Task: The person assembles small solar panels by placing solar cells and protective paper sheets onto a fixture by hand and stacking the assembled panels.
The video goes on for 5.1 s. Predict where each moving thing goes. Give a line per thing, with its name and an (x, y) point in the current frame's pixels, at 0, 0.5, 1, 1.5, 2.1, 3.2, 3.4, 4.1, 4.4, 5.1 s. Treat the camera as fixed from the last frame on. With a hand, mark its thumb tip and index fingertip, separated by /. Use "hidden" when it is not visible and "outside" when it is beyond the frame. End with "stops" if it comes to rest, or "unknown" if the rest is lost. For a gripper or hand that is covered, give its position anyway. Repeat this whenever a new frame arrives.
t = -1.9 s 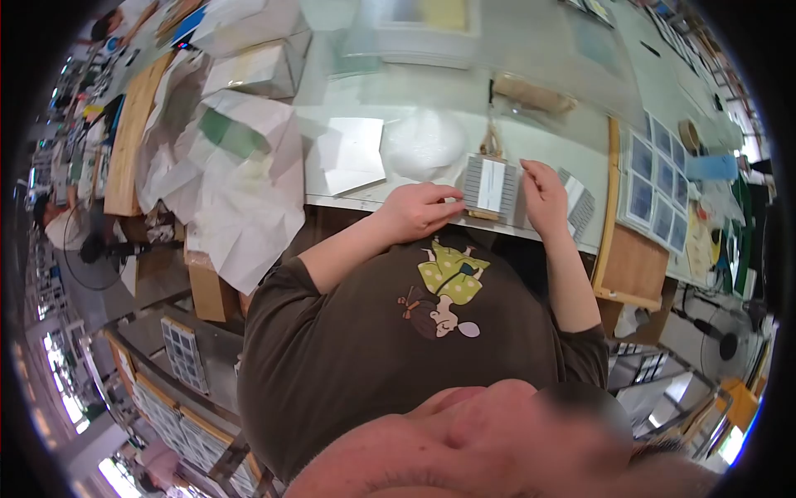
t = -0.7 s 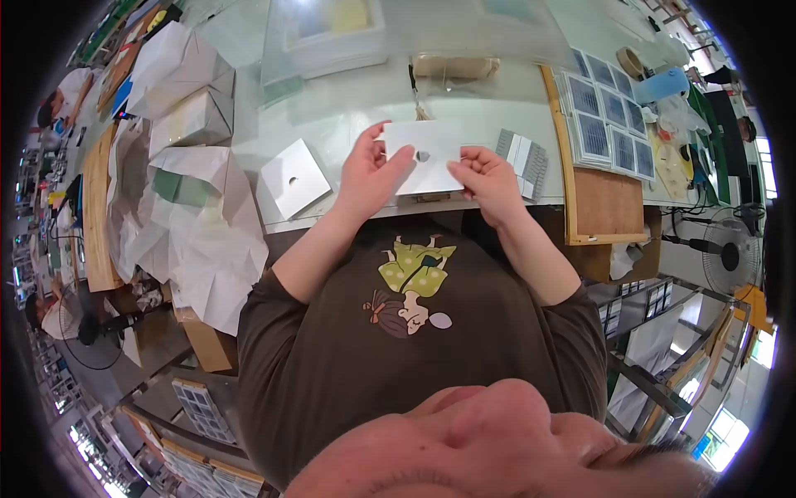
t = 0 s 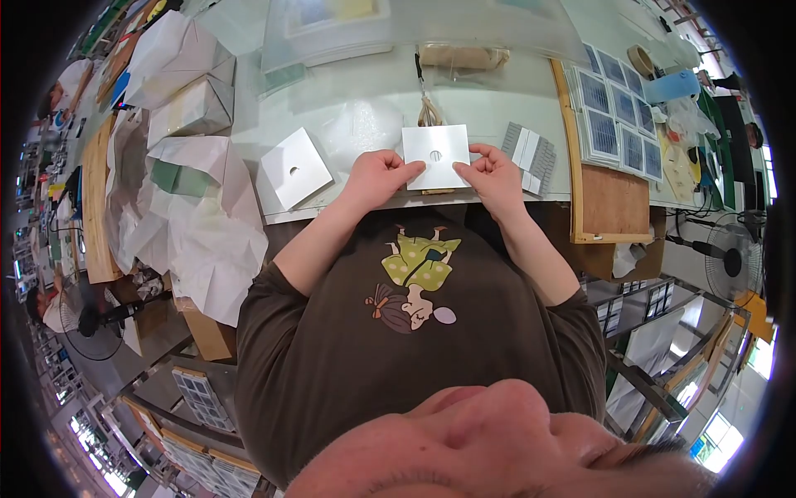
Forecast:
small solar cell panel: hidden hidden hidden (435, 163) (431, 162) (431, 163) (430, 163) (429, 165) (490, 168) (595, 193)
left hand: (421, 167)/(401, 179) (420, 173)/(399, 179) (402, 177)/(416, 167) (429, 139)/(415, 124) (406, 188)/(410, 196) (402, 174)/(404, 182) (403, 173)/(404, 182) (406, 178)/(402, 189) (395, 180)/(392, 185) (392, 186)/(390, 188)
right hand: (456, 167)/(465, 152) (457, 172)/(468, 153) (478, 189)/(464, 173) (456, 183)/(468, 159) (465, 175)/(469, 158) (463, 174)/(467, 154) (463, 174)/(467, 154) (467, 179)/(469, 180) (529, 182)/(526, 178) (615, 210)/(616, 210)

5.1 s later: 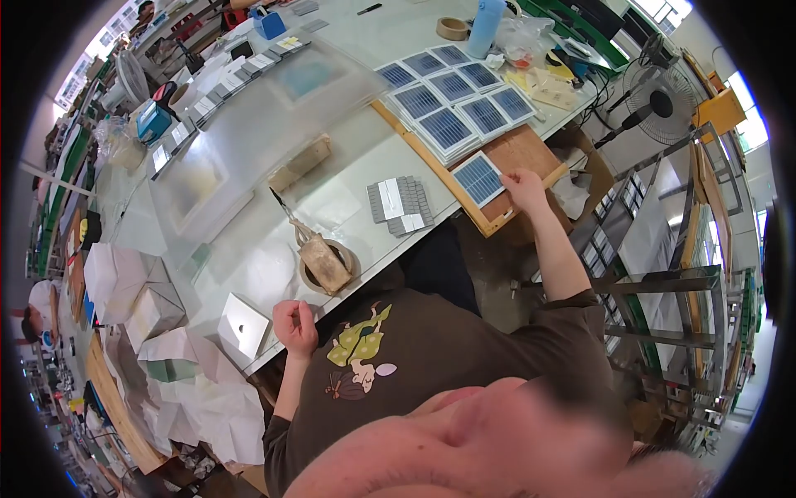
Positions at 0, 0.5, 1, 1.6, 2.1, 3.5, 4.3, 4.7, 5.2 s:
small solar cell panel: (479, 179) (451, 157) stops
wooden tray: (485, 149) (487, 145) (474, 133) (465, 125) stops
left hand: (301, 304)/(301, 306) (302, 312)/(298, 314) (303, 308)/(300, 311) (297, 310)/(293, 305) (303, 306)/(291, 295) stops
right hand: (505, 177)/(507, 177) (528, 177)/(548, 176) (510, 162)/(534, 168) (469, 72)/(476, 62) (405, 31)/(415, 35) (429, 22)/(443, 31) (438, 21)/(448, 27) (445, 22)/(453, 26) (434, 26)/(440, 29)

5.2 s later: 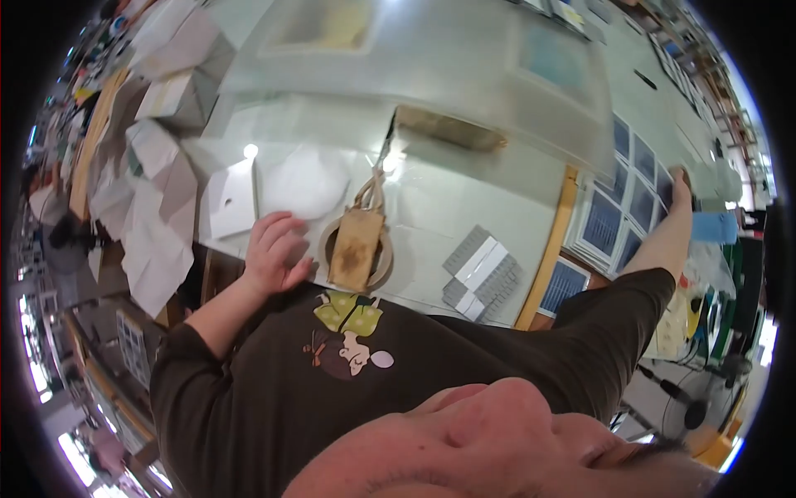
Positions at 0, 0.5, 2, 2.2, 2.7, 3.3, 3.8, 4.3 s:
left hand: (308, 256)/(300, 240) (301, 261)/(293, 246) (266, 320)/(270, 311) (280, 321)/(283, 313) (264, 284)/(262, 282) (229, 288)/(228, 286) (243, 258)/(241, 252) (284, 294)/(288, 273)
right hand: (675, 165)/(673, 170) (673, 135)/(676, 134) (473, 139)/(471, 135) (415, 267)/(422, 262) (372, 366)/(380, 359) (315, 324)/(316, 320) (390, 247)/(395, 235) (467, 270)/(467, 265)

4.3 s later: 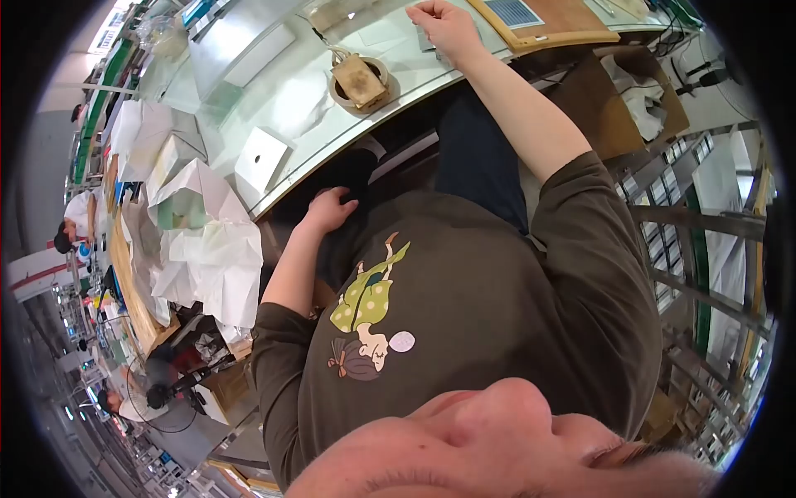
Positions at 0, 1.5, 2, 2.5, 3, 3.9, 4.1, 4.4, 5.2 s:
translucent film sheet: hidden hidden hidden hidden (294, 91) (336, 83) (341, 69) (352, 77) (384, 75)
left hand: (353, 202)/(345, 191) (286, 176)/(265, 166) (264, 170)/(256, 161) (333, 172)/(341, 170) (288, 99)/(288, 100) (322, 94)/(328, 101) (322, 79)/(327, 91) (335, 87)/(330, 102) (333, 90)/(328, 99)
right hand: (411, 11)/(414, 18) (389, 69)/(388, 59) (394, 72)/(392, 57) (380, 75)/(380, 59) (387, 63)/(384, 51) (348, 67)/(345, 65) (354, 59)/(353, 49) (372, 72)/(374, 54) (413, 64)/(405, 58)

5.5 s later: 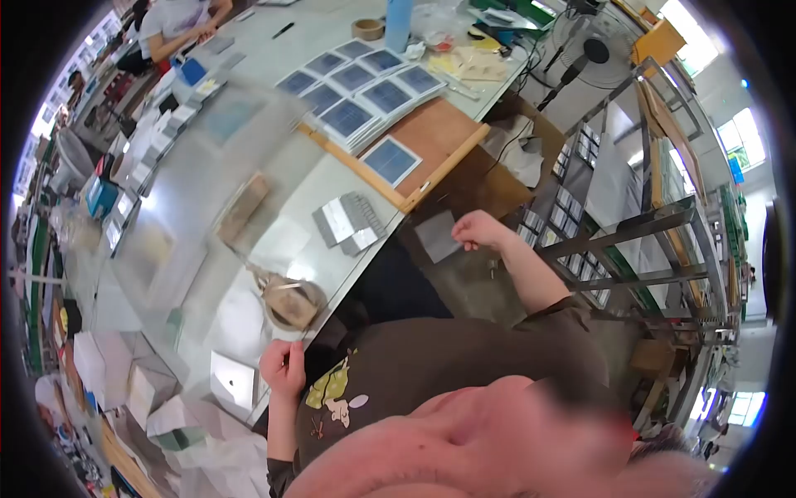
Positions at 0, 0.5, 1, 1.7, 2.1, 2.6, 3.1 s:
translucent film sheet: (439, 237) (496, 209) (507, 176) (502, 153) (477, 168) hidden hidden
left hand: (295, 343)/(296, 353) (277, 326)/(275, 337) (274, 321)/(273, 331) unknown
right hand: (456, 239)/(454, 239) (501, 200)/(502, 205) (501, 180)/(509, 175) (503, 154)/(503, 158) (483, 156)/(481, 157) (475, 158)/(476, 155) (486, 196)/(485, 193)

